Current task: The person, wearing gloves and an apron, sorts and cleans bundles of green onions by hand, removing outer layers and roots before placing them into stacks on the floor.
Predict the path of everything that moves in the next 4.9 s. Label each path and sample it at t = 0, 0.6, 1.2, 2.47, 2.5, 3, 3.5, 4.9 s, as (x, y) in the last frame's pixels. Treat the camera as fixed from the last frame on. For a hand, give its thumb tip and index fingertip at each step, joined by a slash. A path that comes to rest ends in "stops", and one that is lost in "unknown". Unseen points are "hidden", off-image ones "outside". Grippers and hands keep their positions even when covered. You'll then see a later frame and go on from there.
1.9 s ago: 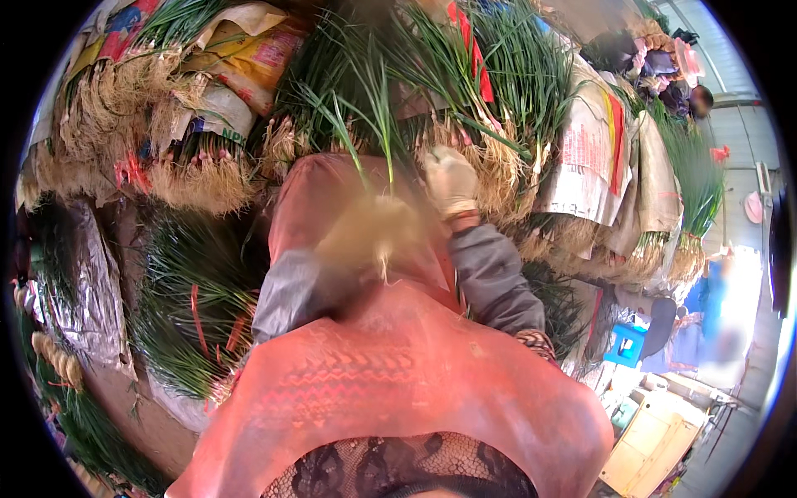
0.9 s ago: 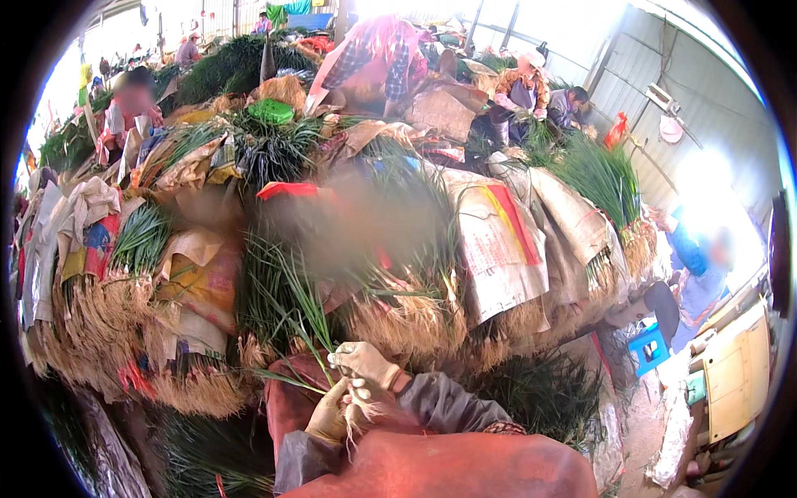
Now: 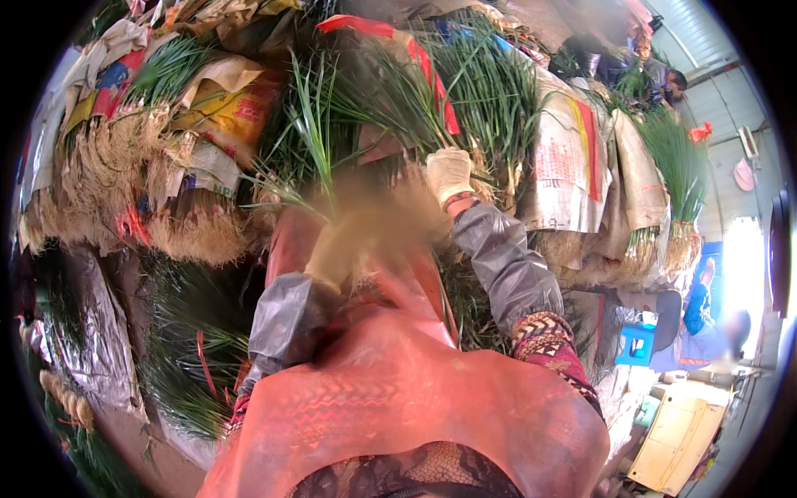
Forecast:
bunch of green onions: (324, 184) (321, 206) (343, 217) (334, 185) (338, 185) (351, 195) (328, 192) (322, 205)
left hand: (362, 211)/(377, 217) (359, 223)/(368, 222) (376, 240)/(390, 255) (376, 204)/(390, 208) (383, 204)/(395, 208) (390, 223)/(403, 225) (371, 214)/(384, 212) (363, 226)/(372, 228)
right hand: (427, 168)/(440, 165) (370, 205)/(385, 200) (424, 239)/(432, 237) (424, 168)/(426, 165) (424, 174)/(429, 168) (385, 205)/(379, 207) (413, 174)/(423, 172) (364, 214)/(363, 208)

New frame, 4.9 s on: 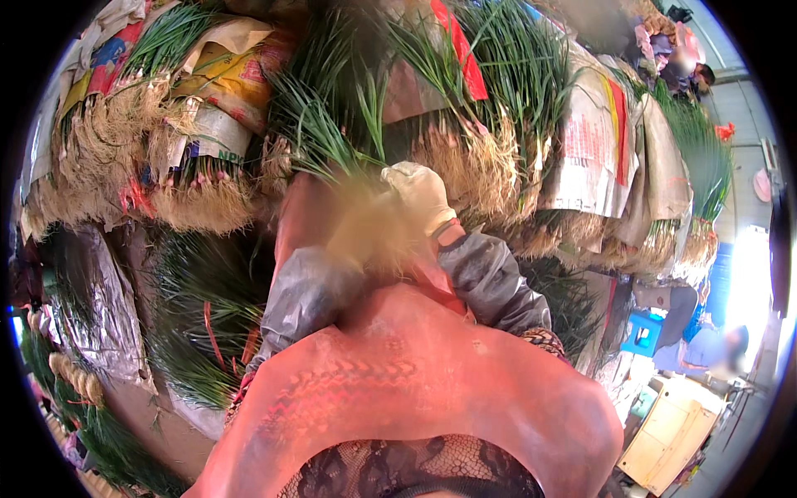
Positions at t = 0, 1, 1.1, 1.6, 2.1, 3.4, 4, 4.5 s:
bunch of green onions: (342, 168) (338, 148) (350, 145) (353, 145) (348, 151) (328, 171) (267, 134) (314, 150)
woven sack with red and yellow stripe: (423, 65) (423, 65) (423, 65) (423, 65) (423, 65) (427, 59) (349, 45) (340, 49)
left hand: (387, 193)/(396, 196) (410, 187)/(417, 185) (424, 192)/(437, 191) (405, 191)/(419, 184) (398, 191)/(415, 190) (363, 203)/(378, 187) (318, 177)/(327, 165) (351, 176)/(363, 172)
right hand: (388, 180)/(387, 174) (417, 178)/(415, 175) (421, 174)/(416, 172) (464, 146)/(459, 147) (447, 113)/(458, 114) (436, 185)/(436, 175) (291, 154)/(296, 153) (432, 90)/(459, 77)

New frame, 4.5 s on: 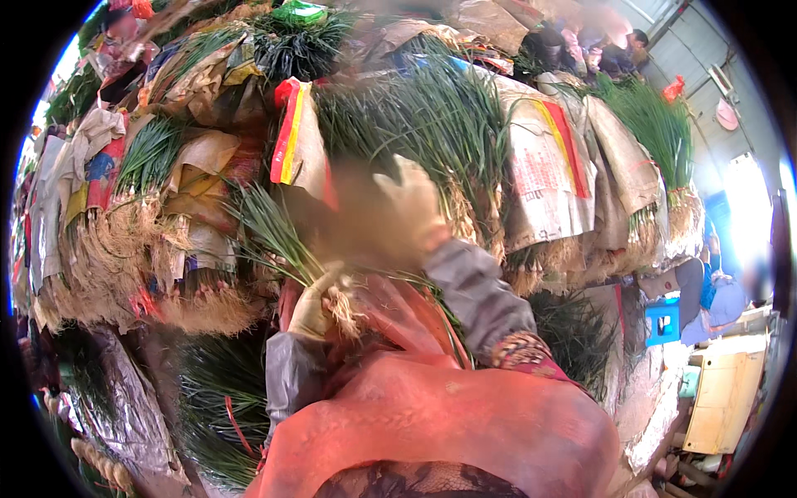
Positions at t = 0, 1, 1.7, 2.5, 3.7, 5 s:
bunch of green onions: (293, 255) (266, 209) (282, 213) (312, 268) (303, 279) (301, 275)
left hand: (329, 272)/(338, 266) (305, 214)/(311, 204) (311, 224)/(321, 227) (368, 287)/(375, 284) (353, 305)/(360, 300) (346, 294)/(358, 295)
right hand: (381, 177)/(401, 157) (427, 186)/(421, 169) (376, 226)/(378, 224) (381, 251)/(367, 240) (366, 292)/(359, 285) (376, 244)/(390, 248)

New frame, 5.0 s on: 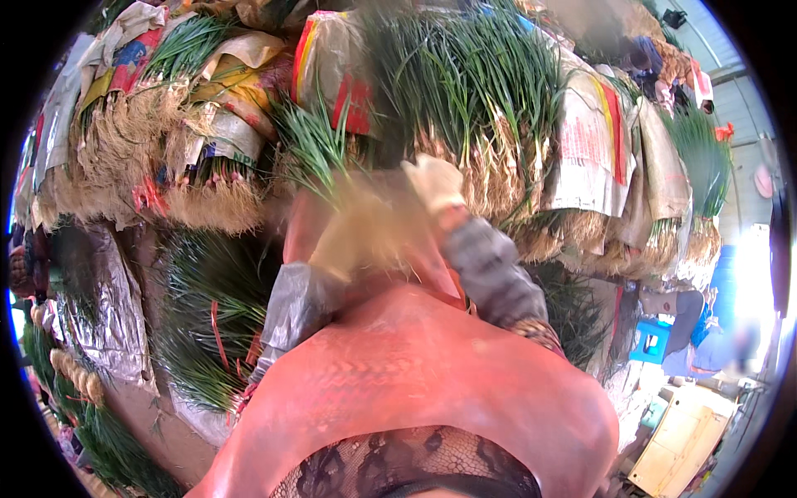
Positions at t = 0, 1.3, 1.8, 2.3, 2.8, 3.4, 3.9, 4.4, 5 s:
bunch of green onions: (326, 174) (336, 171) (339, 188) (349, 149) (352, 124) (369, 168) (344, 175) (368, 182) (369, 183)
left hand: (371, 203)/(382, 207) (363, 202)/(367, 208) (352, 208)/(362, 206) (359, 157)/(360, 146) (389, 147)/(399, 150) (409, 216)/(412, 219) (381, 220)/(392, 216) (413, 228)/(416, 230) (386, 218)/(399, 224)
right hand: (409, 164)/(421, 172) (367, 176)/(373, 180) (443, 275)/(469, 246) (468, 341)/(473, 341) (479, 193)/(486, 190) (411, 198)/(414, 199) (455, 220)/(451, 205) (452, 166)/(444, 173) (408, 178)/(412, 181)

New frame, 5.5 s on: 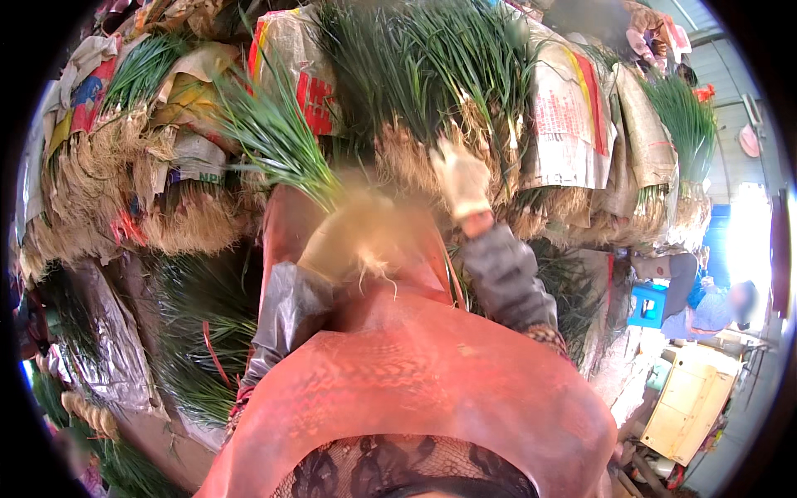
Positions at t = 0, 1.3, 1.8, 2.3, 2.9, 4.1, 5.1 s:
bunch of green onions: (311, 174) (312, 167) (336, 191) (352, 194) (341, 174) (343, 174) (313, 190)
left hand: (370, 208)/(379, 203) (369, 193)/(378, 189) (380, 219)/(390, 222) (387, 214)/(404, 212) (388, 199)/(398, 195) (385, 218)/(390, 211) (338, 224)/(350, 212)
right hand: (430, 161)/(440, 159) (411, 139)/(414, 140) (388, 187)/(383, 187) (448, 158)/(437, 164) (484, 211)/(492, 204) (386, 174)/(381, 174) (391, 170)/(390, 178)

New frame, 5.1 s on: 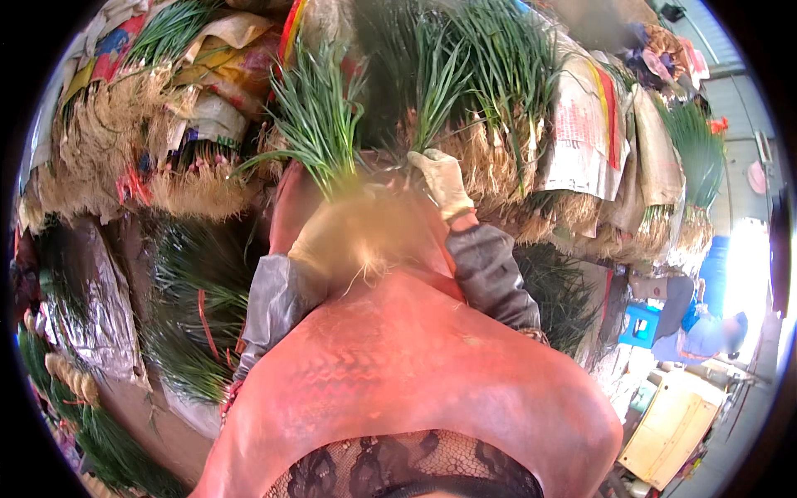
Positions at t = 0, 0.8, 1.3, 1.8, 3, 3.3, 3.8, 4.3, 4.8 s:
bunch of green onions: (334, 162) (334, 182) (338, 177) (364, 189) (348, 169) (324, 128) (344, 142) (357, 158) (360, 161)
left hand: (355, 198)/(367, 189) (362, 210)/(374, 203) (375, 201)/(385, 205) (416, 213)/(426, 217) (375, 213)/(390, 207) (369, 168)/(378, 174) (384, 176)/(394, 177) (397, 198)/(406, 198) (380, 204)/(393, 204)
right hand: (411, 154)/(409, 162) (424, 183)/(436, 184) (384, 165)/(391, 170) (453, 173)/(441, 172) (464, 239)/(463, 234) (440, 149)/(452, 146) (406, 172)/(405, 174) (406, 177)/(411, 174) (390, 192)/(390, 173)

